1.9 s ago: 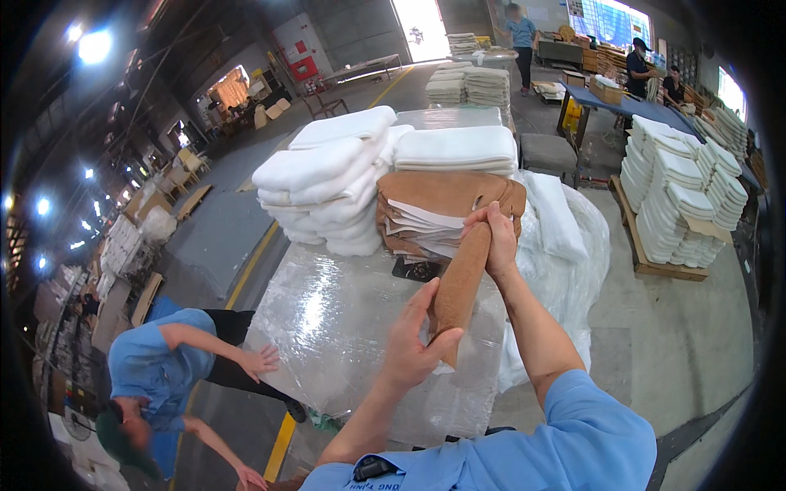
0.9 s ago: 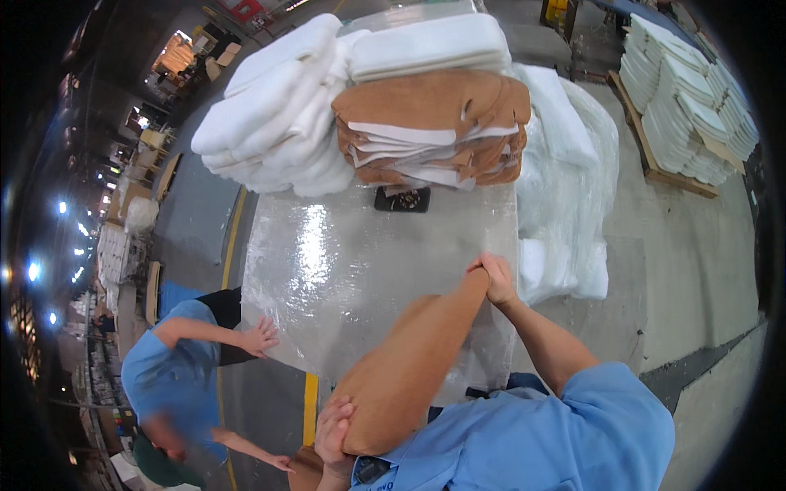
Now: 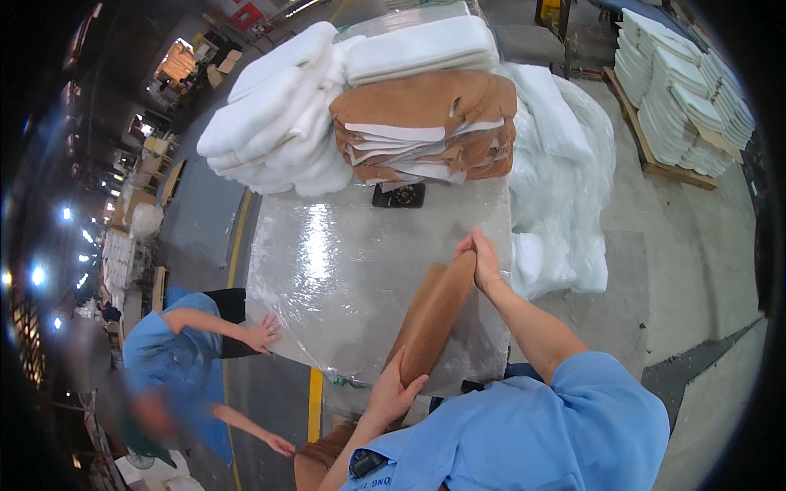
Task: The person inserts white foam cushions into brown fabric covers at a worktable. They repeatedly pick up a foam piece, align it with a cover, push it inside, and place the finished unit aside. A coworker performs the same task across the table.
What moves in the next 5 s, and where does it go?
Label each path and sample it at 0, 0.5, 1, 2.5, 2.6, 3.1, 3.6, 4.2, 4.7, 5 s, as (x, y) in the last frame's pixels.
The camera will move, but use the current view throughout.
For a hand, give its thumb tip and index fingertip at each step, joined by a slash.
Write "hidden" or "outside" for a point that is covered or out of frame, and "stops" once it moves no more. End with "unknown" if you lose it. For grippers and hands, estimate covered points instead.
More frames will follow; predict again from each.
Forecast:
cushion in brown fabric cover: (432, 322) (438, 328) (419, 343) (331, 396) (333, 396) (325, 390) (365, 341) (410, 357) (411, 361) (399, 400)
left hand: (425, 377)/(402, 348) (420, 335)/(425, 321) (420, 330)/(413, 302) (295, 384)/(304, 360) (290, 384)/(306, 369) (253, 410)/(262, 395) (334, 331)/(312, 304) (418, 336)/(394, 322) (457, 390)/(443, 368) (435, 406)/(401, 401)
right hand: (477, 224)/(460, 247) (492, 234)/(470, 253) (462, 218)/(446, 238) (379, 363)/(368, 350) (383, 358)/(368, 349) (408, 391)/(387, 355) (449, 271)/(442, 252) (428, 365)/(433, 366) (430, 326)/(410, 303) (444, 340)/(421, 317)

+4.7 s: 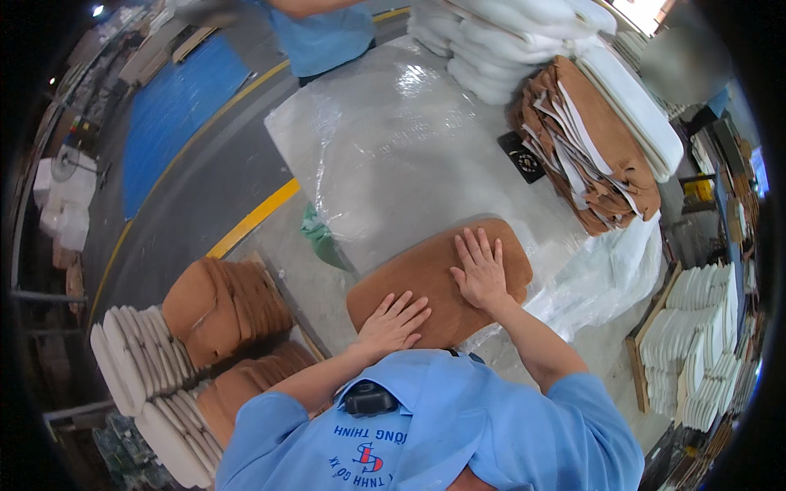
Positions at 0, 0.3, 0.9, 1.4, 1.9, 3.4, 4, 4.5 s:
cushion in brown fabric cover: (438, 285) (435, 296) (434, 301) (357, 347) (196, 340) (198, 333) stops
left hand: (419, 337)/(429, 309) (391, 332)/(369, 302) (381, 296)/(354, 272) (352, 324)/(323, 281) (222, 347)/(220, 331) (216, 339)/(224, 351) (161, 371)/(162, 354) (145, 469)/(147, 464)
right hand: (455, 268)/(461, 236) (453, 289)/(457, 255) (515, 258)/(518, 245) (408, 318)/(423, 263) (160, 313)/(147, 302) (199, 268)/(207, 259) (258, 267)/(263, 253) (332, 324)/(336, 318)

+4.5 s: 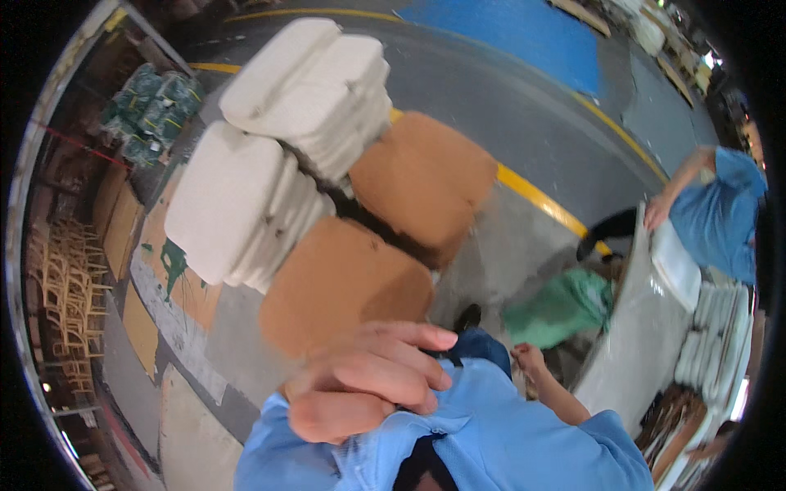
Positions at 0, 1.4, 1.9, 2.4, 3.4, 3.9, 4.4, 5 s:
white foam cushion: (687, 458) (687, 458) (687, 458) (682, 463) (685, 455) hidden (598, 455) (579, 432)
right hand: (512, 348)/(515, 346) outside outside outside unknown

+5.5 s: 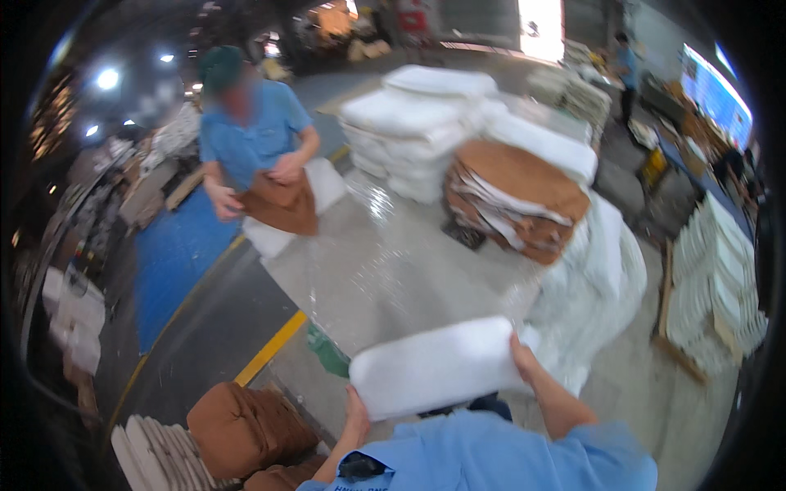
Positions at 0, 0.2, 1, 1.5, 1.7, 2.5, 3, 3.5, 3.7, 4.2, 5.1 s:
left hand: (347, 378)/(367, 377) (338, 382)/(358, 382) (339, 395)/(364, 393) (367, 383)/(350, 370) (420, 381)/(407, 355) (348, 376)/(362, 379) (336, 372)/(354, 378) (332, 390)/(357, 393) (340, 360)/(354, 366) (331, 366)/(343, 366) (437, 404)/(435, 373)
right hand: (514, 331)/(505, 345) (522, 321)/(510, 341) (524, 346)/(496, 365) (468, 353)/(476, 322) (431, 384)/(427, 352) (510, 321)/(511, 327) (526, 309)/(515, 330) (536, 314)/(519, 337) (513, 300)/(504, 316) (538, 311)/(521, 324) (496, 356)/(490, 348)

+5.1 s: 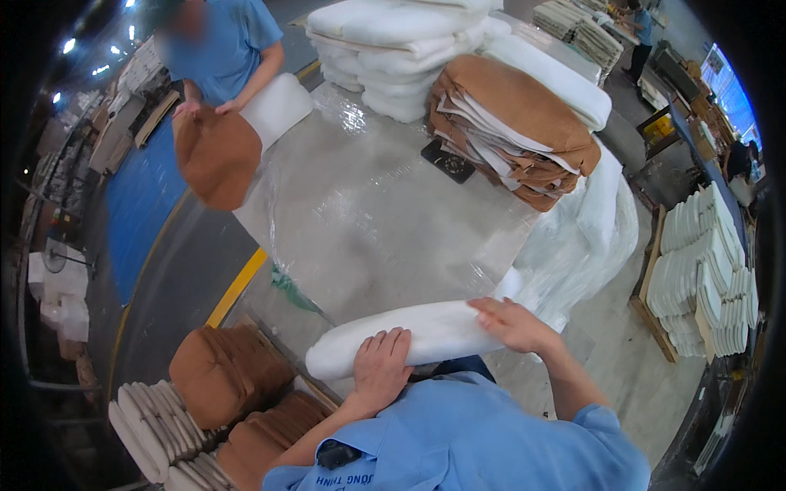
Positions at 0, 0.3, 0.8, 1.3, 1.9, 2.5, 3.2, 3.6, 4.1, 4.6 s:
white foam cushion: (411, 338) (418, 334) (422, 334) (411, 332) (413, 332) (426, 310) (418, 327) (420, 322) (418, 326) (426, 325)
left hand: (409, 365)/(408, 332) (407, 368)/(405, 333) (400, 356)/(403, 333) (424, 357)/(418, 323) (341, 338)/(342, 341) (466, 357)/(497, 323) (538, 418)/(574, 398) (522, 371)/(536, 362) (496, 373)/(531, 345) (429, 235)/(431, 231)
right hand: (477, 320)/(471, 305) (458, 298)/(451, 298) (461, 293)/(453, 293) (473, 302)/(463, 280) (458, 344)/(440, 314) (449, 347)/(432, 317) stops

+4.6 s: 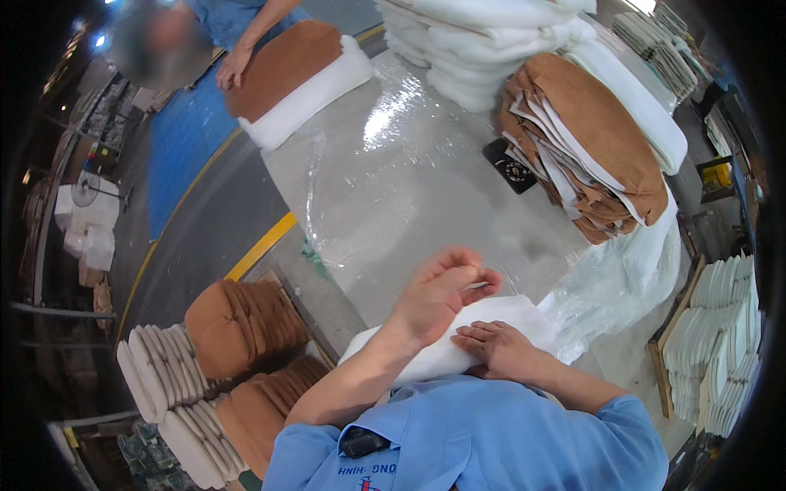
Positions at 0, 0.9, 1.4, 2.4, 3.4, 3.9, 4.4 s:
white foam cushion: (448, 344) (452, 341) (465, 344) (450, 342) stops
empty brown fabric cover: (597, 129) (597, 129) (597, 129) (595, 125) (597, 119) (584, 114) (580, 118)
left hand: (477, 272)/(480, 268) (478, 262)/(482, 259) (449, 303)/(447, 289) (514, 486)/(564, 471) (494, 270)/(498, 270) outside outside
right hand: (469, 372)/(458, 337) (468, 375)/(456, 337) (540, 304)/(535, 264) (625, 194)/(620, 180) (639, 169)/(642, 169) (628, 163)/(631, 162) (630, 166)/(633, 168)

